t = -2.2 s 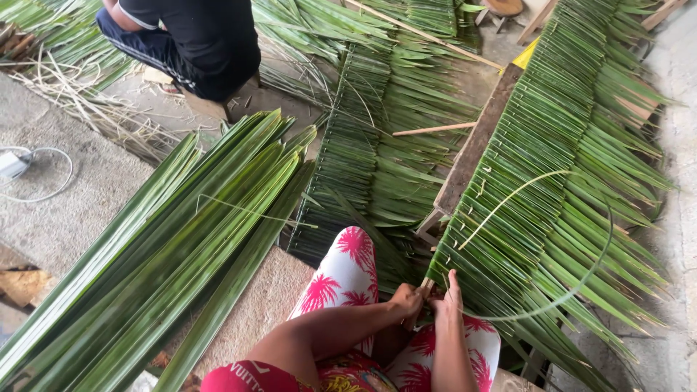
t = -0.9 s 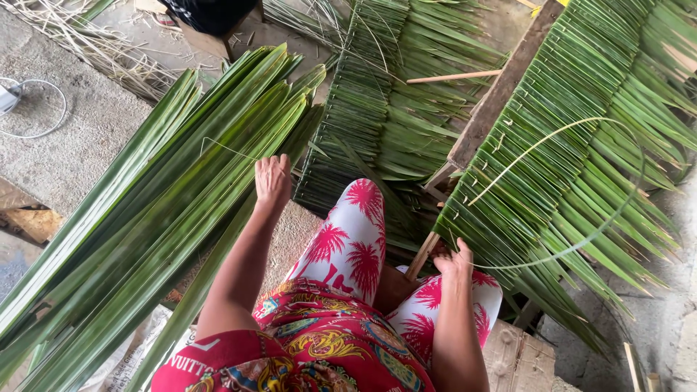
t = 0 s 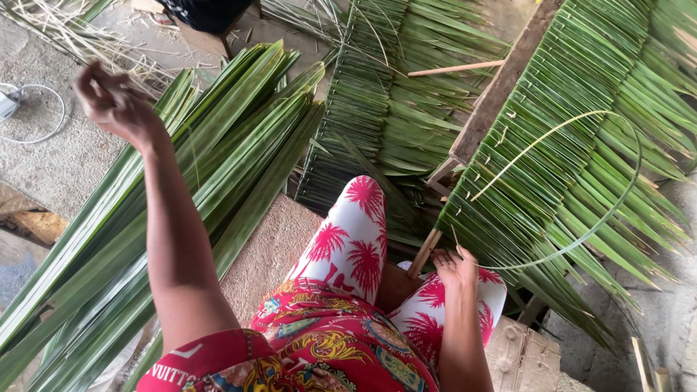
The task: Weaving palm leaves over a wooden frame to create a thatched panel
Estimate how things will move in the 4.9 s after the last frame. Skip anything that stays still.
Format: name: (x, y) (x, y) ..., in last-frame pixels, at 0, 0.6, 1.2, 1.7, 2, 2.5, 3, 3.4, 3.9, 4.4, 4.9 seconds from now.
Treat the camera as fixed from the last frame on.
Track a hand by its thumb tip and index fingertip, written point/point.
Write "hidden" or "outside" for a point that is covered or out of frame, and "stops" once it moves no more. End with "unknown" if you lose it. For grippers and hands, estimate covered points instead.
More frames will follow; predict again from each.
dark green palm leaf: hidden hidden hidden hidden hidden (170, 198) (278, 220) (291, 179) (351, 159) (386, 152) (379, 147)
thin leaf fiber: (190, 136) (357, 107) (620, 62) hidden hidden hidden hidden hidden hidden hidden hidden
left hand: (90, 73)/(99, 62) (162, 38)/(175, 39) (575, 116)/(554, 109) (392, 169)/(394, 159) (267, 166)/(245, 144) (244, 130)/(218, 118) (360, 206)/(347, 177) (389, 207)/(394, 179) (386, 207)/(391, 178) (267, 175)/(255, 164) (264, 172)/(247, 161)
right hand: (458, 246)/(448, 250) (451, 260)/(450, 256) (454, 256)/(454, 252) (452, 256)/(451, 250) (448, 256)/(448, 248) (452, 256)/(451, 249) (423, 241)/(407, 232) (409, 229)/(392, 215) (432, 213)/(417, 206) (452, 216)/(439, 206) (453, 216)/(443, 205)

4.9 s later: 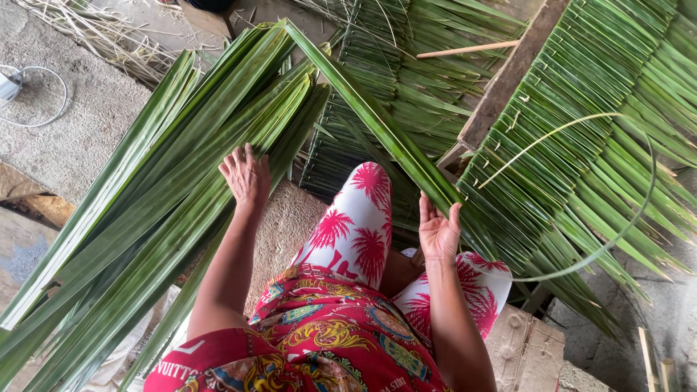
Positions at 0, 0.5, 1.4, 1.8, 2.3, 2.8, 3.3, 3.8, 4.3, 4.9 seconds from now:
left hand: (266, 157)/(248, 145) (268, 159)/(241, 144) (243, 135)/(241, 137) (246, 134)/(241, 130) (235, 144)/(210, 127) (232, 153)/(220, 138) (239, 154)/(233, 148) (225, 155)/(209, 159) (232, 159)/(225, 168) (226, 157)/(215, 148)

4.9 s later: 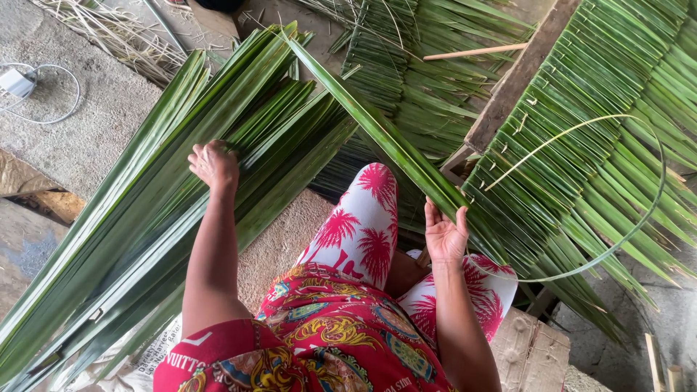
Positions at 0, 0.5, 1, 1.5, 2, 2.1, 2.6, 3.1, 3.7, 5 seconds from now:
dark green palm leaf: (384, 134) (384, 135) (382, 135) (319, 112) (280, 184) (287, 187) (275, 189) (276, 196) (292, 194) (282, 183)
bright green palm leaf: hidden (197, 185) (186, 145) (231, 100) (229, 143) (235, 145) (259, 149) (279, 157) (286, 165) (289, 168)
left hand: (236, 155)/(225, 146) (234, 153)/(222, 144) (197, 121)/(193, 114) (261, 86)/(262, 68) (314, 149)/(311, 140) (314, 158)/(312, 149) (317, 156)/(317, 147) (330, 177)/(333, 165) (343, 185)/(343, 173) (358, 194)/(364, 185)
right hand: (466, 205)/(455, 195) (466, 204)/(454, 194) (464, 202)/(451, 193) (437, 179)/(422, 168) (387, 207)/(372, 207) (387, 207)/(372, 208) (382, 209)/(367, 206) (382, 212)/(366, 208) (387, 206)/(378, 209) (384, 210)/(377, 212)

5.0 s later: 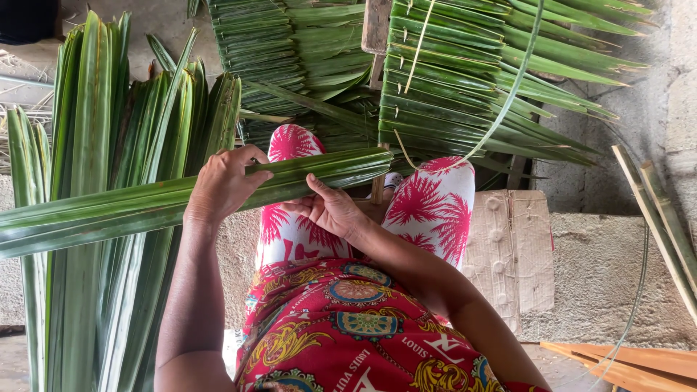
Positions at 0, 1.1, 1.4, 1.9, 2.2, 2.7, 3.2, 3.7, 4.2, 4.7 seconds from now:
dark green palm leaf: (180, 212) (269, 162) (288, 154) (301, 141) (288, 138) (310, 138) (309, 138) (335, 149) (446, 163) (455, 162)
bright green palm leaf: (176, 194) (268, 147) (288, 141) (304, 128) (293, 126) (315, 127) (313, 126) (337, 139) (450, 157) (460, 154)
thatched palm panel on wooden stick: (485, 71) (485, 71) (485, 71) (556, 89) (549, 88) (586, 89) (553, 87) (565, 83) (569, 86) (554, 80)
left hand: (267, 178)/(268, 165) (355, 158)/(356, 147) (384, 149)/(385, 137) (395, 142)/(397, 122) (368, 130)/(362, 124) (381, 137)/(383, 126) (385, 136)/(383, 124) (396, 142)/(373, 147) (409, 141)/(392, 153) (412, 133)/(403, 142)
right hand: (308, 175)/(302, 180) (386, 185)/(394, 176) (394, 175)/(401, 167) (414, 148)/(400, 164) (406, 147)/(397, 163) (418, 150)/(404, 167) (413, 144)/(407, 160) (417, 147)/(414, 153) (418, 148)/(411, 155) (460, 153)/(415, 166)

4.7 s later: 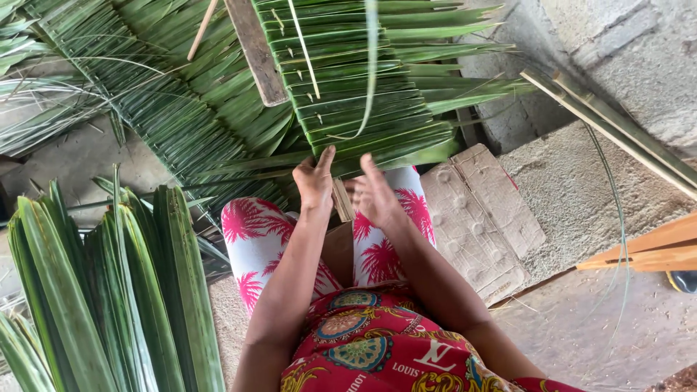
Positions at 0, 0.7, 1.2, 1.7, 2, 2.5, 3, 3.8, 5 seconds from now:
dark green palm leaf: (381, 156) (375, 165) (394, 178) (389, 165) (386, 160) (384, 155) (388, 155) (376, 166) (377, 165)
bright green palm leaf: (381, 147) (374, 156) (393, 166) (388, 155) (385, 151) (382, 147) (386, 146) (375, 157) (375, 157)
thatched palm panel on wooden stick: (370, 71) (361, 81) (362, 75) (370, 78) (368, 77) (364, 71) (368, 65) (352, 61) (351, 43)
left hand: (331, 150)/(329, 161) (309, 162)/(321, 180) (322, 142)/(330, 150) (327, 146)/(340, 148) (329, 148)/(341, 151) (332, 142)/(335, 150) (341, 147)/(337, 147) (306, 161)/(304, 169) (329, 228)/(334, 229)
right hand: (366, 152)/(345, 178) (375, 142)/(381, 151) (394, 162)/(399, 172) (392, 142)/(404, 159) (389, 137)/(401, 154) (389, 138)/(399, 156) (385, 139)/(388, 158) (345, 152)/(356, 165) (341, 149)/(355, 161)

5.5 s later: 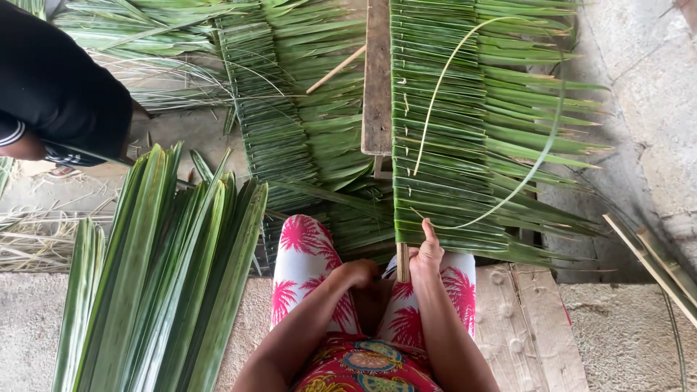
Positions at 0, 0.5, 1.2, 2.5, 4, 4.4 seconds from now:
long pale stitching strip: (550, 30) (550, 30) (534, 82) (474, 140) (468, 155) (477, 167)
thatched palm panel on wooden stick: (474, 120) (473, 137) (467, 146) stops
left hand: (376, 284)/(373, 282) (388, 179)/(387, 179) (410, 141)/(406, 142) (403, 202)/(398, 200) (386, 224)/(388, 218) (399, 228)/(398, 226)
right hand: (422, 215)/(424, 225) (423, 215)/(420, 227) (415, 203)/(417, 217) (415, 202)/(420, 220) (423, 200)/(425, 213) (421, 198)/(424, 213)

